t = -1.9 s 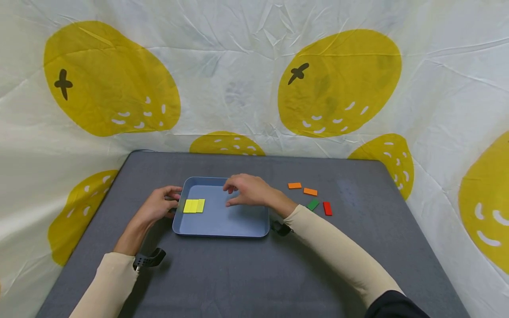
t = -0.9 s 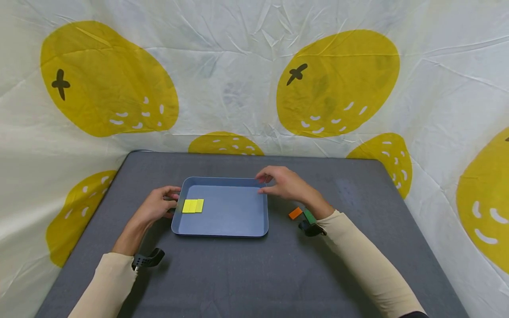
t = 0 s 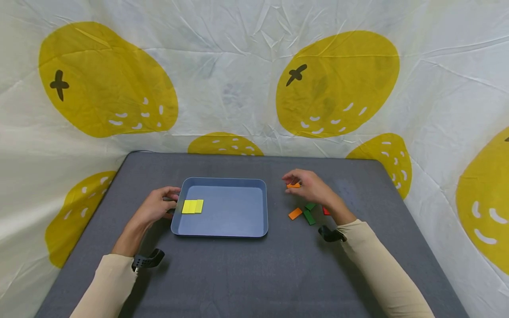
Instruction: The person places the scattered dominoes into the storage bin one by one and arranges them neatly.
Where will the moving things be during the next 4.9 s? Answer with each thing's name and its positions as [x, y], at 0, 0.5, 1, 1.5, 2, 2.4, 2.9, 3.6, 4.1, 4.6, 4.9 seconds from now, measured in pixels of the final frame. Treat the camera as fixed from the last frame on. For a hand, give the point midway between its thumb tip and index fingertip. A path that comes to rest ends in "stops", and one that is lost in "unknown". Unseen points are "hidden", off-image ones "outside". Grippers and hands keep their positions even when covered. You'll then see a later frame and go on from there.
orange domino: [295, 213] [295, 213] [295, 213] [295, 212] [294, 210] [293, 209] [287, 207] [277, 201] [265, 195] [253, 194] [245, 194]
right hand: [290, 187] [297, 193] [297, 203] [298, 212] [298, 212] [298, 211] [292, 209] [281, 202] [269, 198] [257, 197] [249, 197]

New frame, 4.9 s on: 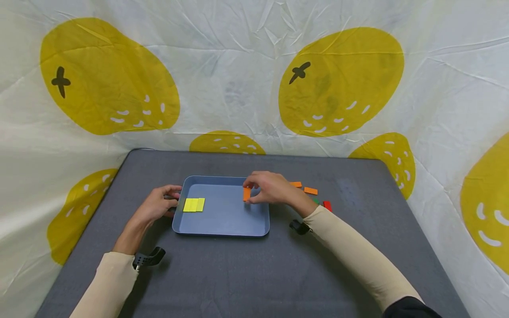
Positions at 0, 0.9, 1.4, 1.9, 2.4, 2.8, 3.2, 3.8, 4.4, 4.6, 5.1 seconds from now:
orange domino: [247, 193] [223, 198] [214, 201] [211, 203] stops
right hand: [250, 197] [226, 200] [218, 203] [215, 206] [212, 207] [211, 206] [213, 205] [232, 195] [253, 188] [261, 186] [277, 181]

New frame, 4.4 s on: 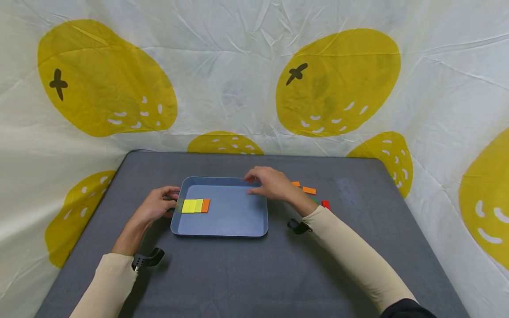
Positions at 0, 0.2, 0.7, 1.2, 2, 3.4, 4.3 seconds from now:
orange domino: [296, 184] hidden hidden hidden [293, 184] [292, 184] [284, 184]
right hand: [251, 188] [259, 186] [276, 182] [289, 178] [298, 184] [298, 185] [289, 185]

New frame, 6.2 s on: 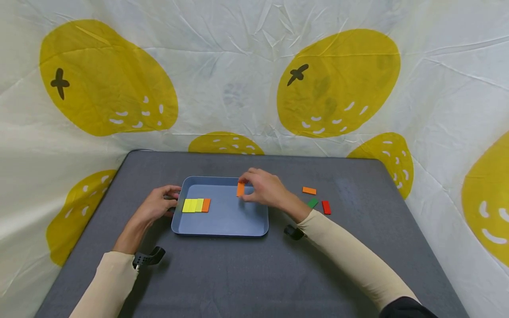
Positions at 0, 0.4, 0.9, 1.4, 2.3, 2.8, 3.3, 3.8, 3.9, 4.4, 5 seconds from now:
orange domino: [240, 189] [230, 193] [219, 199] [214, 204] stops
right hand: [245, 191] [234, 196] [223, 201] [218, 206] [216, 205] [223, 198] [236, 192] [251, 189] [253, 188] [268, 184] [289, 183]

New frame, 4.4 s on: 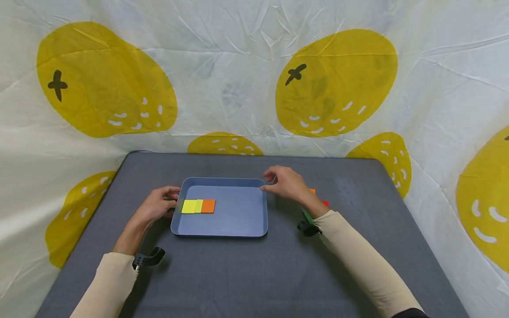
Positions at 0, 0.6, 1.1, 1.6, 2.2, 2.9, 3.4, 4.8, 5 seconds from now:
orange domino: [313, 191] hidden hidden hidden [306, 190] [302, 193] [301, 195] [288, 192] [284, 192]
right hand: [267, 183] [288, 183] [300, 183] [307, 187] [311, 190] [306, 195] [306, 196] [292, 193] [289, 193]

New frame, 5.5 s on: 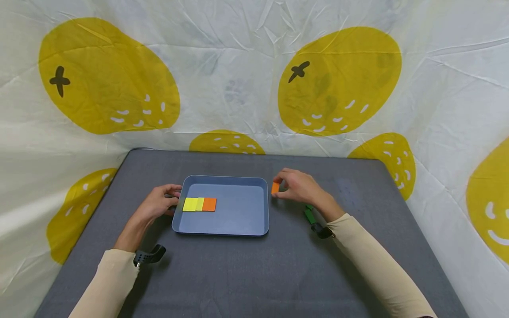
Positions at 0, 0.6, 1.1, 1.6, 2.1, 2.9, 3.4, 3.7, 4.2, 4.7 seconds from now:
orange domino: [275, 188] [262, 188] [249, 190] [236, 193] [227, 198] [219, 202] stops
right hand: [279, 191] [265, 191] [252, 193] [240, 197] [230, 200] [222, 205] [223, 204] [229, 200] [245, 196] [263, 193]

